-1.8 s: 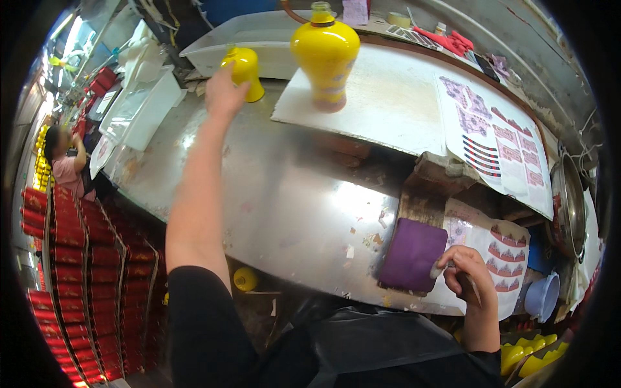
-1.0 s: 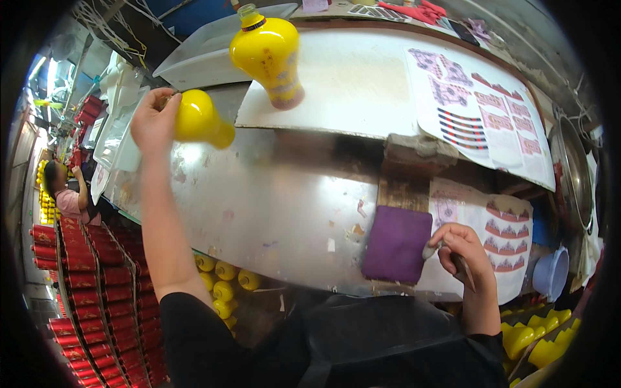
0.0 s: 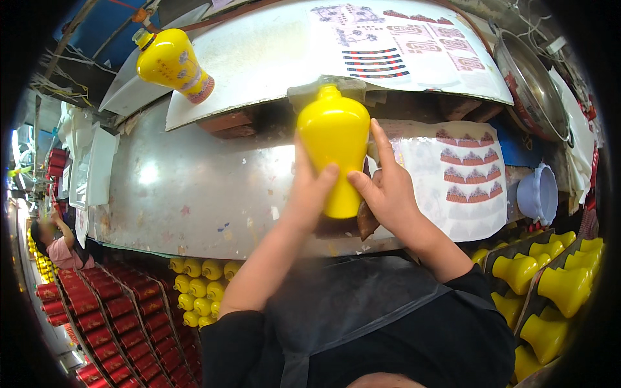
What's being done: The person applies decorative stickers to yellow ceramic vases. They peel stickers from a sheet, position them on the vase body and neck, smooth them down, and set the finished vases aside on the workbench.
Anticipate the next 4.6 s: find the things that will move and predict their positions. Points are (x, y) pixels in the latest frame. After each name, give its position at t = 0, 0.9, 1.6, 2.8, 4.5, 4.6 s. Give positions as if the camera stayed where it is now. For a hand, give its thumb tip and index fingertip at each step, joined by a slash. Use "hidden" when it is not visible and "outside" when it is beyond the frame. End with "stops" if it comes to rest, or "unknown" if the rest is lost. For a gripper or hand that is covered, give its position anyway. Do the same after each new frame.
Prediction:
curved red patterned decal strip: (475, 195) (475, 195) (475, 195) (475, 195) (479, 219) (478, 219)
flat brown scraper: (367, 221) (379, 215) (421, 197) (460, 169) hidden hidden
left hand: (336, 161)/(309, 127) (342, 162)/(315, 126) (334, 172)/(312, 140) (323, 168)/(288, 133) (429, 223)/(427, 230) (428, 222)/(426, 229)
right hand: (352, 174)/(369, 130) (358, 169)/(365, 129) (414, 156)/(412, 146) (460, 129)/(454, 116) (443, 239)/(446, 228) (445, 240)/(448, 228)

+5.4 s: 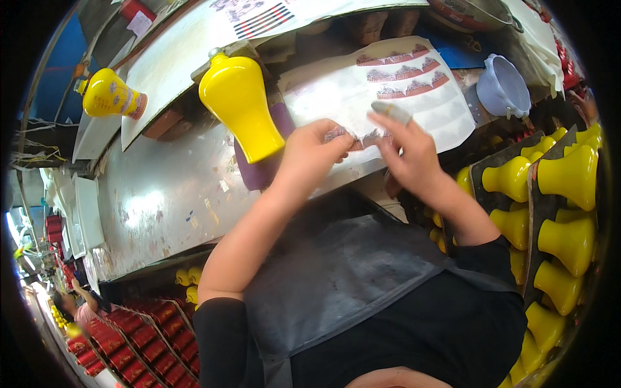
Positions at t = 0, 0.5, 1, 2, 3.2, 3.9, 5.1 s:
curved red patterned decal strip: (357, 142) (294, 165) (267, 152) (279, 151) (276, 152) (281, 147) (283, 151)
flat brown scraper: (392, 182) (389, 159) (356, 125) (331, 133) (294, 80) (323, 173) (322, 174)
left hand: (349, 138)/(349, 140) (267, 162)/(272, 163) (227, 159)/(229, 162) (237, 153)/(221, 129) (250, 132)/(223, 110) (266, 147)/(229, 116) (263, 150)/(236, 120)
right hand: (378, 145)/(365, 115) (339, 155)/(341, 157) (296, 124)/(302, 126) (292, 94)/(291, 87) (257, 50)/(238, 47) (270, 147)/(277, 98) (278, 144)/(280, 99)

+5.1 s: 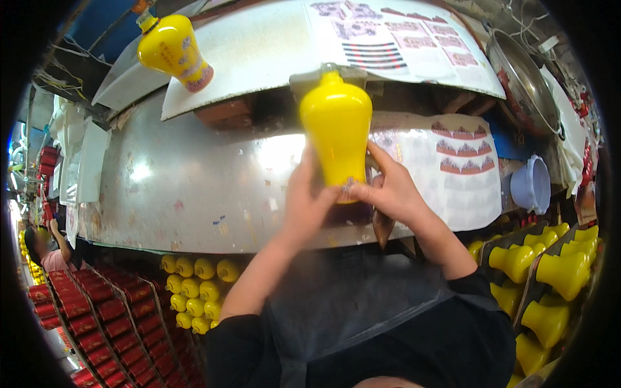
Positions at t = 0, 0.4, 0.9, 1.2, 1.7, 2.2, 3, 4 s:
flat brown scraper: (382, 226) (389, 227) (385, 230) (385, 228) (386, 228) (388, 228) (381, 227) (373, 170)
left hand: (334, 184)/(311, 141) (328, 184)/(310, 144) (335, 182)/(310, 144) (334, 183)/(311, 146) (333, 185)/(313, 147) (341, 189)/(311, 144) (348, 191)/(315, 151) (338, 185)/(313, 146)
right hand: (353, 184)/(362, 138) (360, 178)/(363, 137) (353, 184)/(363, 141) (355, 184)/(363, 141) (359, 184)/(363, 138) (356, 180)/(364, 135) (353, 184)/(364, 139) (378, 176)/(380, 156)

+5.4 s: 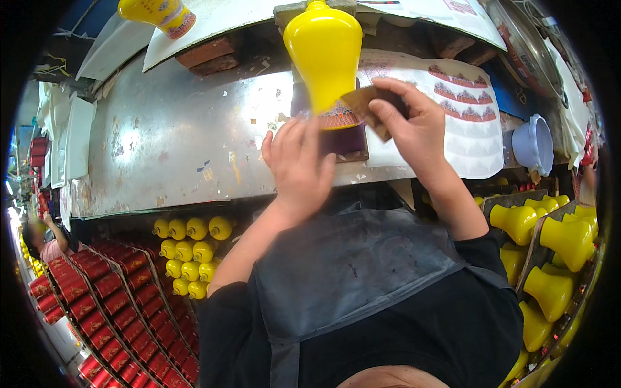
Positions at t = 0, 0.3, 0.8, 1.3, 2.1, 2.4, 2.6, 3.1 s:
flat brown scraper: (367, 107) (384, 106) (357, 193) (364, 169) (373, 165) (373, 164) (378, 162) (373, 163)
left hand: (327, 156)/(315, 118) (327, 156)/(312, 118) (328, 122)/(305, 78) (329, 129)/(303, 86) (307, 119)/(303, 115) (303, 116)/(295, 102) (292, 115)/(283, 97) (323, 117)/(305, 94)
right hand: (371, 107)/(370, 85) (387, 94)/(384, 84) (360, 153)/(361, 108) (347, 123)/(358, 84) (347, 119)/(356, 92) (348, 120)/(356, 93) (358, 110)/(355, 89) (348, 114)/(349, 90)

